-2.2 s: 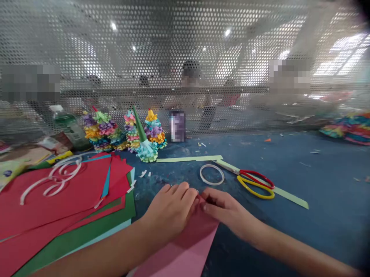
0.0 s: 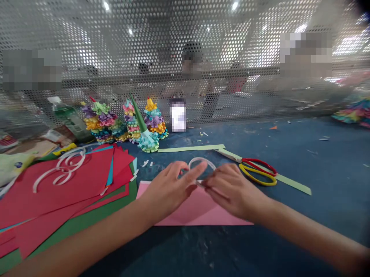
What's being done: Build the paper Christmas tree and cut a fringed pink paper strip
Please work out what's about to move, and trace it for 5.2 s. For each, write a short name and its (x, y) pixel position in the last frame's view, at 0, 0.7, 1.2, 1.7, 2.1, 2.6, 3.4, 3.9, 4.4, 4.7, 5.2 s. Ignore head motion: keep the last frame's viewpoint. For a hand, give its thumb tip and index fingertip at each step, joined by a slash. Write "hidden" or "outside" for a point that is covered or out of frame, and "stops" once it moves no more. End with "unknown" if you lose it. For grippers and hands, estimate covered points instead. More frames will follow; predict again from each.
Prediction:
pink paper sheet: (195, 208) (186, 208) (186, 208) (186, 208) (185, 204) (209, 223) stops
thin white tape roll: (202, 167) (196, 186) (200, 186) (196, 200) (201, 204) (181, 216) (182, 217) (182, 218) (183, 216) (184, 215) (193, 211)
left hand: (191, 183)/(200, 167) (181, 177)/(191, 173) (184, 172)/(186, 172) (176, 189)/(183, 187) (150, 222)/(159, 212) (172, 263)/(175, 244) (164, 256)/(171, 234) (166, 259)/(172, 234) (166, 258)/(171, 238) (165, 257)/(169, 240) (164, 246)/(164, 238)
right hand: (211, 187)/(207, 187) (214, 199)/(213, 202) (212, 201)/(209, 203) (190, 196)/(183, 203) (187, 198)/(195, 209) (158, 210)/(167, 216) (162, 213)/(167, 213) (164, 211)/(167, 213) (164, 211)/(167, 214) (165, 210)/(170, 211) (167, 207)/(177, 208)

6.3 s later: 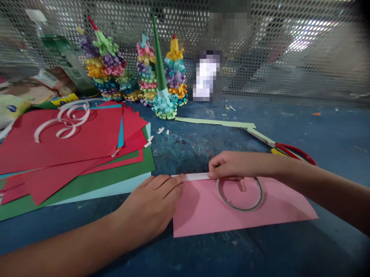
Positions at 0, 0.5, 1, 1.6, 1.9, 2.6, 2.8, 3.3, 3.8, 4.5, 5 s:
pink paper sheet: (237, 204) (236, 204) (236, 204) (233, 204) (232, 200) (233, 202) (233, 202) (233, 202) (239, 201) (241, 199) (243, 198)
thin white tape roll: (240, 191) (241, 194) (239, 195) (239, 194) (258, 182) (279, 185) (278, 185) (278, 184) (277, 183) (310, 176) (324, 173)
left hand: (175, 199)/(186, 187) (177, 203)/(185, 187) (178, 205)/(185, 187) (190, 189)/(201, 181) (185, 187)/(199, 182) (183, 186)/(201, 180) (183, 186)/(202, 179) (190, 186)/(200, 180) (240, 213)/(239, 177) unknown
right hand: (210, 178)/(219, 182) (212, 177)/(219, 182) (214, 176)/(220, 182) (209, 177)/(218, 181) (229, 166)/(237, 174) (242, 171)/(258, 175) (242, 171)/(259, 174) (242, 172)/(259, 173) (241, 172)/(256, 173) (281, 162)/(286, 169) (294, 162)/(307, 167)

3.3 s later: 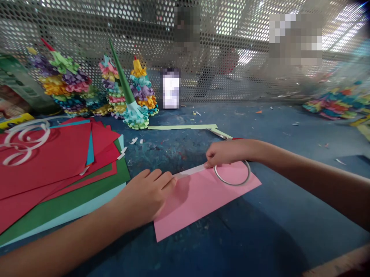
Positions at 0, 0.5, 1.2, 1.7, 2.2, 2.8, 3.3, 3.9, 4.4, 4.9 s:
pink paper sheet: (202, 194) (205, 192) (206, 190) (206, 188) hidden hidden hidden (207, 189) (206, 189) (187, 196)
thin white tape roll: (232, 171) (232, 171) (253, 160) (261, 157) (266, 158) (265, 159) (265, 159) (265, 159) (263, 158) (259, 158)
left hand: (165, 188)/(174, 181) (206, 202)/(206, 172) unknown
right hand: (207, 167)/(219, 166) (207, 167)/(218, 166) (234, 153)/(240, 158) (242, 152)/(252, 154) (242, 155)/(247, 157) (236, 155)/(246, 157) (236, 156)/(246, 157) (236, 155)/(246, 156) (236, 155)/(245, 157) (235, 149)/(234, 155)

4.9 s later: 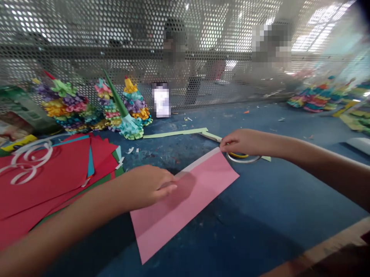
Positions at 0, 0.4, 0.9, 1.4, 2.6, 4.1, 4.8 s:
pink paper sheet: (184, 199) (151, 219) (141, 217) (131, 215) (150, 198) stops
thin white tape roll: (243, 155) (197, 158) (186, 153) (188, 151) (194, 141) (199, 144) (199, 144)
left hand: (175, 188)/(180, 182) (175, 165)/(174, 157) (166, 157)/(157, 168) (166, 147)/(166, 154) (161, 129)/(161, 126) (166, 122)/(162, 116) (165, 125)/(163, 120)
right hand: (222, 149)/(222, 154) (179, 153)/(177, 162) (177, 152)/(176, 161) (168, 142)/(170, 148) (190, 146)/(182, 139) (198, 145)/(192, 147) (201, 150)/(196, 150)

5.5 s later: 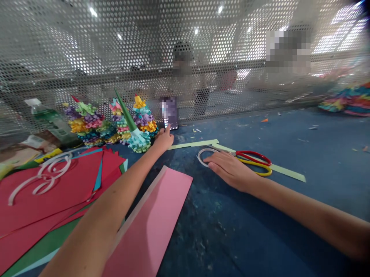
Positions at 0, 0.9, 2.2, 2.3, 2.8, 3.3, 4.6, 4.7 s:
left hand: (173, 136)/(170, 131) (172, 136)/(170, 131) (175, 129)/(168, 117) (175, 127)/(168, 115) (178, 121)/(172, 109) (178, 135)/(175, 129) (180, 128)/(176, 117) (180, 130)/(179, 122)
right hand: (209, 164)/(203, 165) (208, 164)/(201, 165) (206, 164)/(201, 165) (206, 164)/(202, 165) (208, 163)/(205, 165) (208, 164)/(203, 165) (247, 164)/(244, 158) (249, 165)/(245, 160)

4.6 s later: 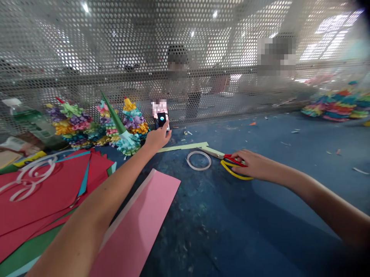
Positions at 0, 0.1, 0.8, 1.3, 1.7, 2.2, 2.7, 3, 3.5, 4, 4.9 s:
pink paper sheet: (142, 219) (142, 219) (139, 240) (127, 247) (121, 247) (139, 236) (146, 223) (146, 222) (142, 224) stops
red and yellow scissors: (231, 162) (232, 163) (220, 171) (189, 167) (184, 163) (189, 170) (206, 158) (214, 175) (222, 177) (218, 181) (214, 181)
left hand: (170, 131)/(167, 120) (170, 133)/(169, 125) (156, 176)/(153, 177) (141, 165)/(143, 152) (139, 166)/(138, 152) (157, 168)/(158, 162) (156, 183)/(158, 186) (153, 181)/(153, 187) (153, 181)/(151, 184) (152, 180)/(149, 184) (153, 184)/(151, 185)
right hand: (232, 167)/(231, 161) (234, 168)/(232, 163) (212, 176)/(214, 183) (175, 178)/(186, 170) (170, 169)/(176, 171) (176, 180)/(187, 172) (199, 157)/(203, 169) (211, 173)/(230, 189) (221, 180)/(238, 177) (216, 178)/(232, 181) (212, 192)/(222, 194)

